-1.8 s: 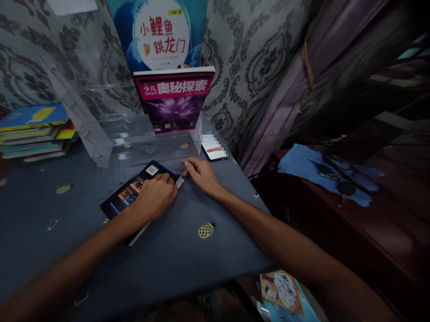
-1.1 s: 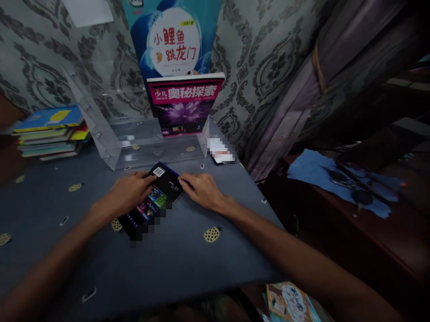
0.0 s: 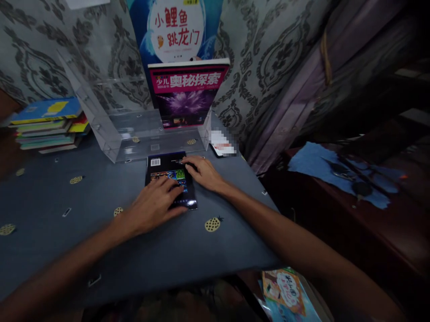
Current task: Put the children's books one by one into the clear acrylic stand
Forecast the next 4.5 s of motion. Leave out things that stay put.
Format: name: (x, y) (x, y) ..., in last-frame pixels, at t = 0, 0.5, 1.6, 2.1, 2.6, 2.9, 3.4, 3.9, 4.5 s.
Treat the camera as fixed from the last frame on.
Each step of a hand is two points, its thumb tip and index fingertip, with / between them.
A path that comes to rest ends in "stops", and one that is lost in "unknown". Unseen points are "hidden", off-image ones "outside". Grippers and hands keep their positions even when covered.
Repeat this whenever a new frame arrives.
dark blue military book: (170, 179) (170, 179) (168, 178) (168, 180) (167, 183) (168, 182) (167, 178) (161, 189) (170, 195)
left hand: (185, 204)/(182, 190) (184, 202)/(185, 194) (189, 215)/(196, 201) (180, 205)/(183, 202) (155, 174)/(154, 166) (152, 171)/(151, 159) (153, 169)/(153, 159) (141, 182)/(144, 189) (150, 181)/(158, 177)
right hand: (187, 166)/(178, 163) (186, 167)/(178, 166) (184, 179)/(176, 169) (182, 194)/(178, 175) (182, 200)/(179, 176) (180, 197)/(177, 175) (180, 196)/(186, 161) (196, 175)/(185, 174) (190, 179)/(177, 177)

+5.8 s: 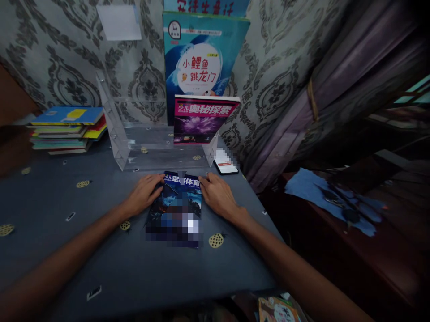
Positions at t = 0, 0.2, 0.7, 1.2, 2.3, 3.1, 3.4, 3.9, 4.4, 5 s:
left hand: (162, 187)/(165, 186) (163, 186)/(168, 180) (167, 186)/(170, 179) (167, 185)/(170, 179) (163, 187)/(163, 178) (160, 183)/(160, 178) (152, 172)/(155, 172) (149, 169)/(152, 173) (149, 173)/(153, 172) (152, 186)/(147, 181)
right hand: (201, 184)/(198, 180) (201, 184)/(198, 179) (204, 196)/(197, 191) (203, 225)/(193, 220) (210, 226)/(200, 219) (167, 258)/(157, 247) (161, 246)/(153, 238) (150, 197)/(143, 194) (168, 180)/(164, 173) (185, 195)/(182, 183)

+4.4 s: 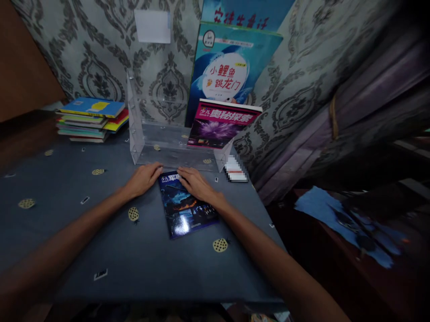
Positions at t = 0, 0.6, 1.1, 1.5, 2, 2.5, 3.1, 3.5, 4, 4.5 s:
dark blue military book: (187, 201) (182, 204) (184, 204) (194, 187) (235, 111) (219, 122) (215, 120) stops
left hand: (162, 169)/(164, 169) (162, 182)/(158, 177) (173, 184)/(170, 176) (181, 172)/(179, 160) (209, 102)/(216, 87) (196, 118)/(200, 109) (194, 116)/(191, 120) (193, 116)/(191, 121) (194, 116)/(191, 125) (194, 120)/(191, 126)
right hand: (178, 179)/(174, 172) (194, 196)/(191, 184) (195, 199)/(192, 184) (209, 182)/(203, 182) (261, 118)/(251, 115) (239, 129)/(235, 124) (237, 126)/(232, 120) (235, 129)/(228, 123) (238, 128)/(231, 122) (238, 126)/(232, 121)

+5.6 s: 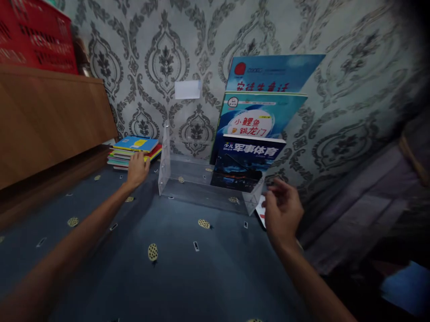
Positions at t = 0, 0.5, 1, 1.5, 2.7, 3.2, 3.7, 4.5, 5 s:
light blue book with yellow heart: (136, 144) (137, 144) (124, 159) (125, 206) (194, 267) (208, 257) (207, 262) stops
left hand: (148, 158)/(148, 154) (149, 152)/(148, 151) (121, 177)/(127, 169) (123, 233)/(132, 224) (182, 274)/(193, 256) (207, 256)/(213, 243) (201, 237)/(200, 222) stops
right hand: (267, 189)/(271, 179) (229, 232)/(221, 227) (227, 233)/(218, 231) (223, 236)/(215, 235) (217, 252)/(205, 246) (227, 241)/(219, 237) (222, 245)/(214, 238) (216, 237)/(213, 223) (217, 237)/(213, 224)

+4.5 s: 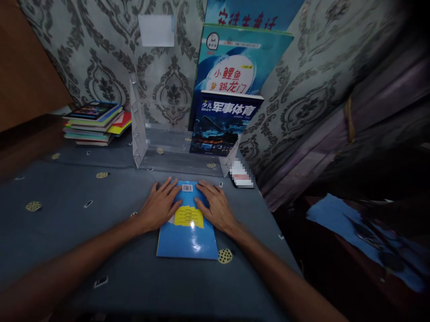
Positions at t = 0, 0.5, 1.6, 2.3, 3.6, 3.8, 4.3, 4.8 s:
light blue book with yellow heart: (187, 217) (187, 218) (186, 218) (185, 217) (182, 272) (181, 275) (189, 199) (188, 218)
left hand: (181, 200)/(181, 188) (181, 200)/(182, 188) (193, 205)/(194, 190) (193, 204)/(196, 191) (181, 258)/(192, 233) (179, 257)/(192, 239) (169, 193)/(172, 175) (174, 194)/(171, 187)
right hand: (195, 198)/(193, 186) (197, 198)/(194, 187) (201, 195)/(196, 187) (202, 210)/(197, 195) (223, 320)/(202, 300) (225, 319)/(203, 300) (217, 178)/(222, 197) (203, 186)/(207, 190)

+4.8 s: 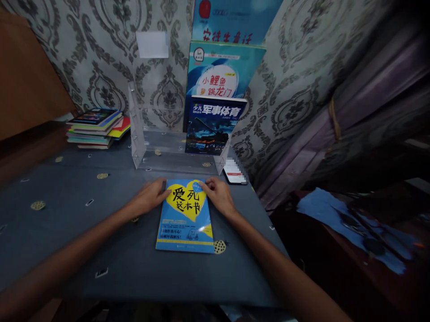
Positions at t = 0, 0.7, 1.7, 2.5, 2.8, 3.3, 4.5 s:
light blue book with yellow heart: (185, 213) (186, 215) (173, 216) (166, 207) (166, 206) (166, 207) (178, 201)
left hand: (172, 190)/(169, 185) (176, 193)/(179, 186) (177, 190)/(181, 184) (195, 208)/(191, 205) (192, 207)/(190, 203) (191, 207)/(190, 204) (168, 201)/(170, 194)
right hand: (199, 182)/(203, 187) (181, 195)/(175, 189) (206, 180)/(200, 182) (210, 181)/(203, 184) (210, 181)/(203, 183) (216, 179)/(207, 179) (200, 182)/(194, 183)

